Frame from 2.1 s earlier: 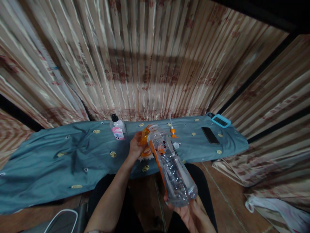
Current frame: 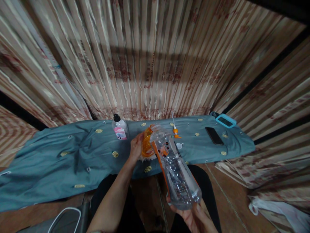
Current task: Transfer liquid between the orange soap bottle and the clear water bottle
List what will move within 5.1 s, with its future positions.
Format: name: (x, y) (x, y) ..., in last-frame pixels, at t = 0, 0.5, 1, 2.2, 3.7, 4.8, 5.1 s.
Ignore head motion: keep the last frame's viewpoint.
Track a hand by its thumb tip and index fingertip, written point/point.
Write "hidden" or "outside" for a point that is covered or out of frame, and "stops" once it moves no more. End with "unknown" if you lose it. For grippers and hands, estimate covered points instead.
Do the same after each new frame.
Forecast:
left hand: (143, 133)/(147, 135) (143, 134)/(145, 132) (150, 141)/(144, 136) stops

